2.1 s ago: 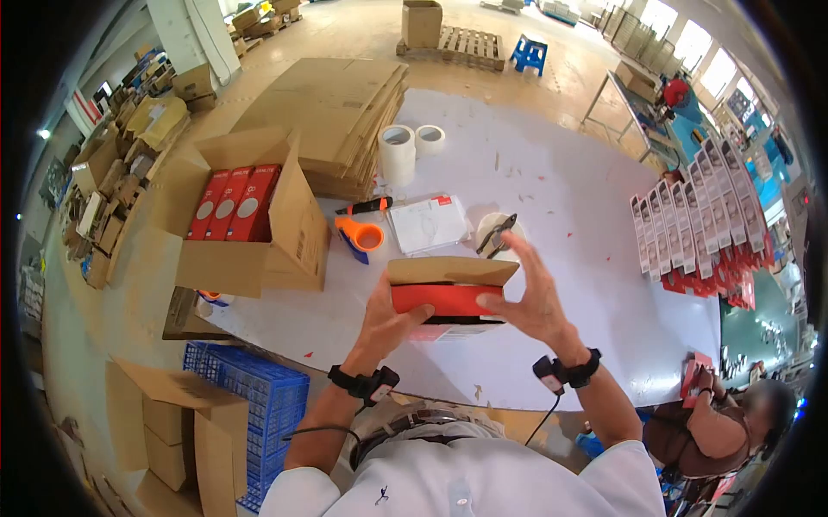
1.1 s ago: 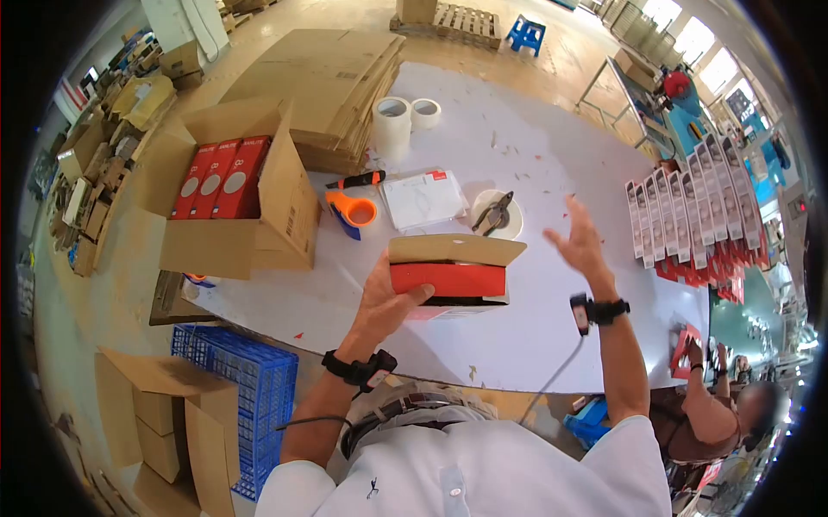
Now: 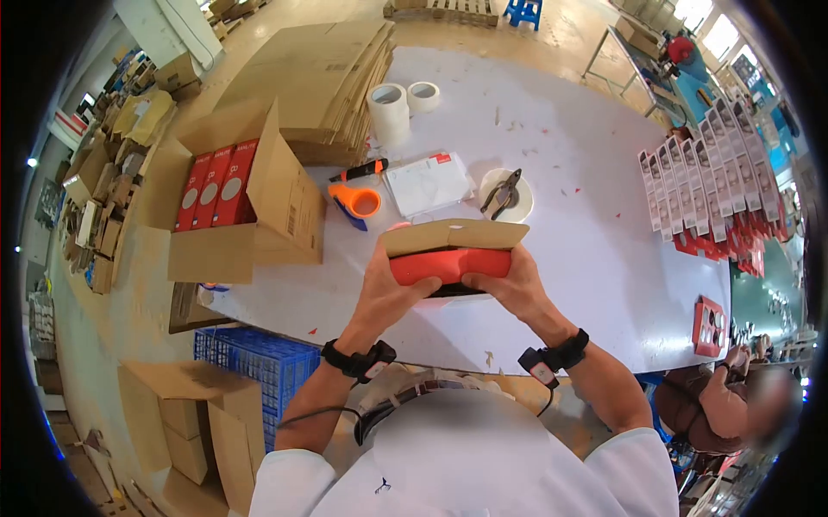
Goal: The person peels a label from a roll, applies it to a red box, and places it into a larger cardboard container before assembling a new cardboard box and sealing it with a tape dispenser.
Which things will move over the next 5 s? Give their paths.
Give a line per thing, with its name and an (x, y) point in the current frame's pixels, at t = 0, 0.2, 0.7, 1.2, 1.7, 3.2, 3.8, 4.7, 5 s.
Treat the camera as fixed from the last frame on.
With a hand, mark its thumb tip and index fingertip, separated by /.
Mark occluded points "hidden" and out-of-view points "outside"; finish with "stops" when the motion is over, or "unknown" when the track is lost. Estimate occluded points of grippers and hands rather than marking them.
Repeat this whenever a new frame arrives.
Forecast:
left hand: (434, 282)/(413, 234) (432, 284)/(415, 238) (433, 281)/(417, 242) (427, 280)/(417, 245) (429, 283)/(422, 267) (419, 295)/(415, 260) (413, 304)/(419, 271) (434, 298)/(431, 247) (435, 306)/(431, 246)
right hand: (466, 278)/(477, 236) (468, 277)/(475, 236) (467, 278)/(474, 237) (483, 279)/(484, 238) (486, 284)/(486, 267) (492, 290)/(484, 259) (496, 301)/(481, 271) (461, 314)/(463, 300) (455, 303)/(467, 299)

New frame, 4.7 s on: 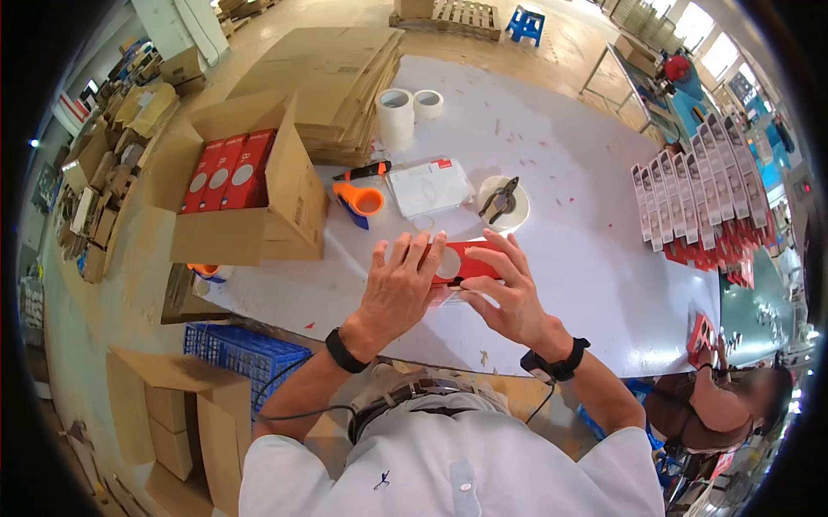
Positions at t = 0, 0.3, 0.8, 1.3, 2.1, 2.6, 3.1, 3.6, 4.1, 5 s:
red Xanlite product box: (455, 262) (458, 261) (457, 260) (457, 260) (457, 261) (453, 261) (458, 266) (436, 283) (323, 282) (319, 292)
white label roll strip: (505, 231) (505, 231) (505, 231) (505, 231) (505, 231) (505, 231) (505, 231) (505, 231) (505, 231) (528, 228)
left hand: (439, 287)/(439, 236) (441, 293)/(440, 235) (442, 285)/(440, 235) (438, 292)/(441, 234) (434, 288)/(442, 237) (439, 288)/(443, 237) (456, 290)/(449, 241) (418, 304)/(407, 260) (313, 294)/(293, 254) (470, 307)/(478, 285)
right hand: (465, 301)/(468, 287) (460, 290)/(472, 286) (459, 289)/(466, 285) (465, 293)/(461, 285) (467, 288)/(463, 285) (463, 287)/(462, 280) (473, 297)/(474, 237) (439, 305)/(437, 245) (447, 275)/(450, 260) (510, 271)/(505, 273)

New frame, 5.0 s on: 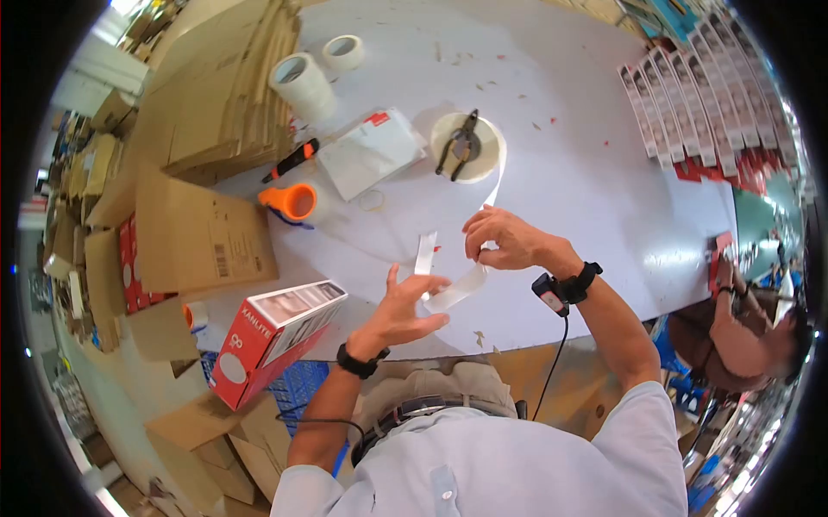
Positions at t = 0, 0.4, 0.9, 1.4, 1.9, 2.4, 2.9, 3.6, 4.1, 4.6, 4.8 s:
white label roll strip: (468, 274) (496, 258) (503, 267) (495, 267) (482, 261) (483, 277) (490, 284) (466, 280) (491, 267) (457, 259) (458, 261)
left hand: (440, 315)/(444, 284) (450, 328)/(448, 323) (444, 348)/(443, 342) (439, 335)/(442, 332) (438, 337)/(438, 332) (445, 344)/(444, 339) (442, 353)/(444, 349) (434, 344)/(439, 336) (462, 326)/(456, 293) (442, 313)/(432, 282) (442, 317)/(433, 289)
right hand: (483, 257)/(476, 260) (474, 282)/(459, 302) (458, 302)/(457, 316) (459, 298)/(457, 313) (459, 333)/(457, 325) (458, 344)/(457, 341) (461, 345)/(460, 343) (475, 295)/(476, 296) (482, 289)/(481, 293) (491, 324)/(491, 327) (475, 306)/(474, 306)

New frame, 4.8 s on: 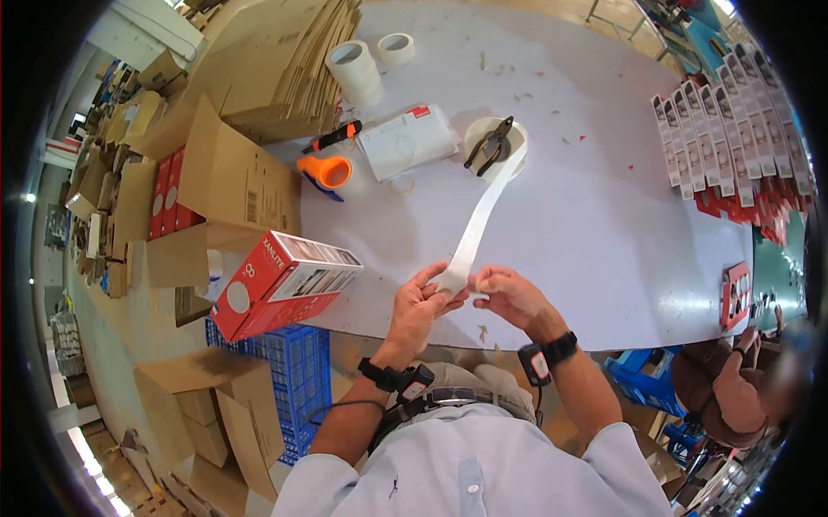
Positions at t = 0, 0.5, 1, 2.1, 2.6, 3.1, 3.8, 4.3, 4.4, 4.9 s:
red Xanlite product box: (282, 284) (282, 284) (282, 284) (282, 284) (282, 284) (282, 284) (293, 260) stops
white label roll strip: (472, 235) (468, 231) (463, 233) (379, 224) stops
small clear sticker label: hidden hidden hidden (467, 324) (421, 331) (314, 334) (259, 314) (259, 307) stops
left hand: (449, 291)/(446, 265) (435, 289)/(441, 285) (432, 291)/(436, 293) (447, 316)/(458, 324) (411, 338)/(414, 333) (248, 338)/(225, 320) (248, 316)/(228, 298) (248, 317)/(238, 306) (248, 317)/(240, 307) (253, 320)/(241, 315)
right hand: (483, 285)/(482, 284) (460, 256)/(458, 259) (453, 259)/(451, 261) (492, 319)/(485, 325) (432, 337)/(434, 335) (317, 329)/(317, 330) (267, 309)/(267, 310) stops

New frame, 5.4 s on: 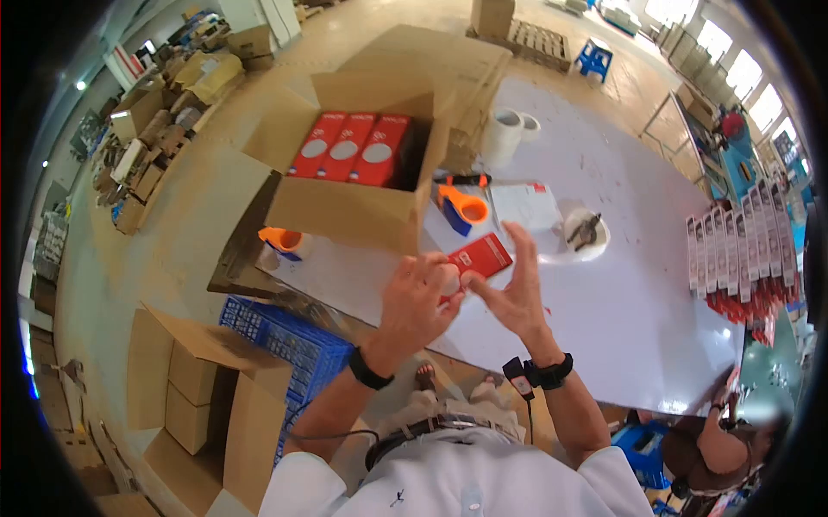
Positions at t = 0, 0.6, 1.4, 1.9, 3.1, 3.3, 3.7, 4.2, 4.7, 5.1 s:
red Xanlite product box: (471, 265) (466, 269) (615, 243) (510, 138) (398, 75) (384, 84) (417, 157) (416, 160) (416, 160) hidden
cardboard shipping carton: (352, 165) (352, 165) (352, 165) (352, 165) (352, 165) (352, 165) (352, 165) (364, 162) (382, 197) (389, 170)
left hand: (458, 292)/(453, 270) (450, 314)/(437, 262) (372, 177)/(398, 155) (364, 186)/(387, 151) (369, 157)/(375, 151) (304, 109)/(317, 96) (215, 158)/(219, 158) (307, 205)/(302, 169) (318, 231)/(318, 185) (333, 201)/(326, 165)
right hand: (471, 276)/(505, 229) (501, 317)/(513, 287) (676, 314)/(697, 291) (624, 119)/(637, 96) (374, 21)/(402, 5) (360, 43)/(380, 38) (407, 173)/(404, 143) (466, 208)/(489, 152) (420, 278)/(444, 193) (460, 209)/(485, 169)

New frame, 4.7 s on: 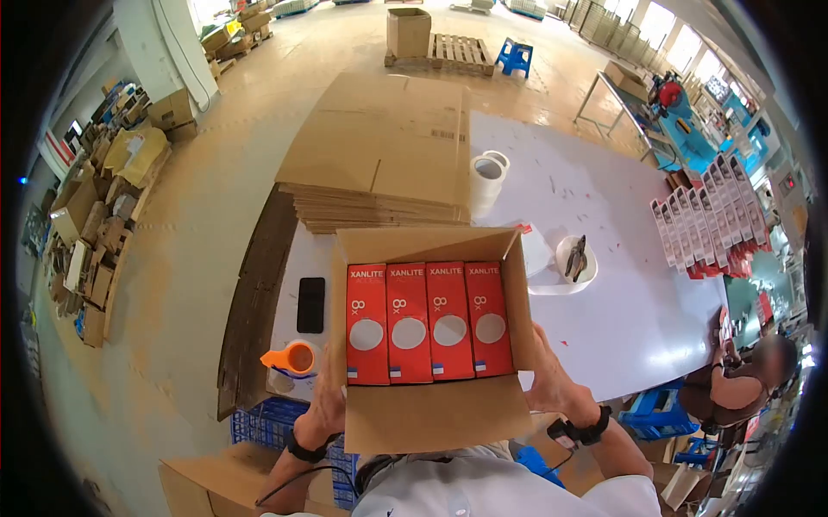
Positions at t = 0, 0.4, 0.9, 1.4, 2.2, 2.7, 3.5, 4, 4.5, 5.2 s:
cardboard shipping carton: (430, 330) (433, 302) (428, 317) (436, 315) (425, 318) (419, 322) (420, 329) stops
orange and blue tape dispenser: (468, 277) (468, 277) (468, 277) (468, 277) (549, 230) (427, 308) (450, 312) (436, 312) (420, 312) (421, 313)
left hand: (373, 385)/(352, 335) (382, 353)/(353, 309) (381, 329)/(340, 286) (372, 313)/(343, 278) (365, 314)/(352, 280) (366, 316)/(344, 279) (381, 306)/(398, 313) (322, 307)/(327, 314) (346, 320)/(348, 328) (376, 377)/(336, 298)
right hand: (495, 396)/(504, 318) (519, 326)/(532, 277) (483, 364)/(482, 300) (517, 272)/(522, 236) (558, 252)/(565, 217) (463, 330)/(424, 286) (485, 330)/(457, 291) (467, 341)/(430, 294) (451, 338)/(409, 293) (453, 335)/(415, 292)

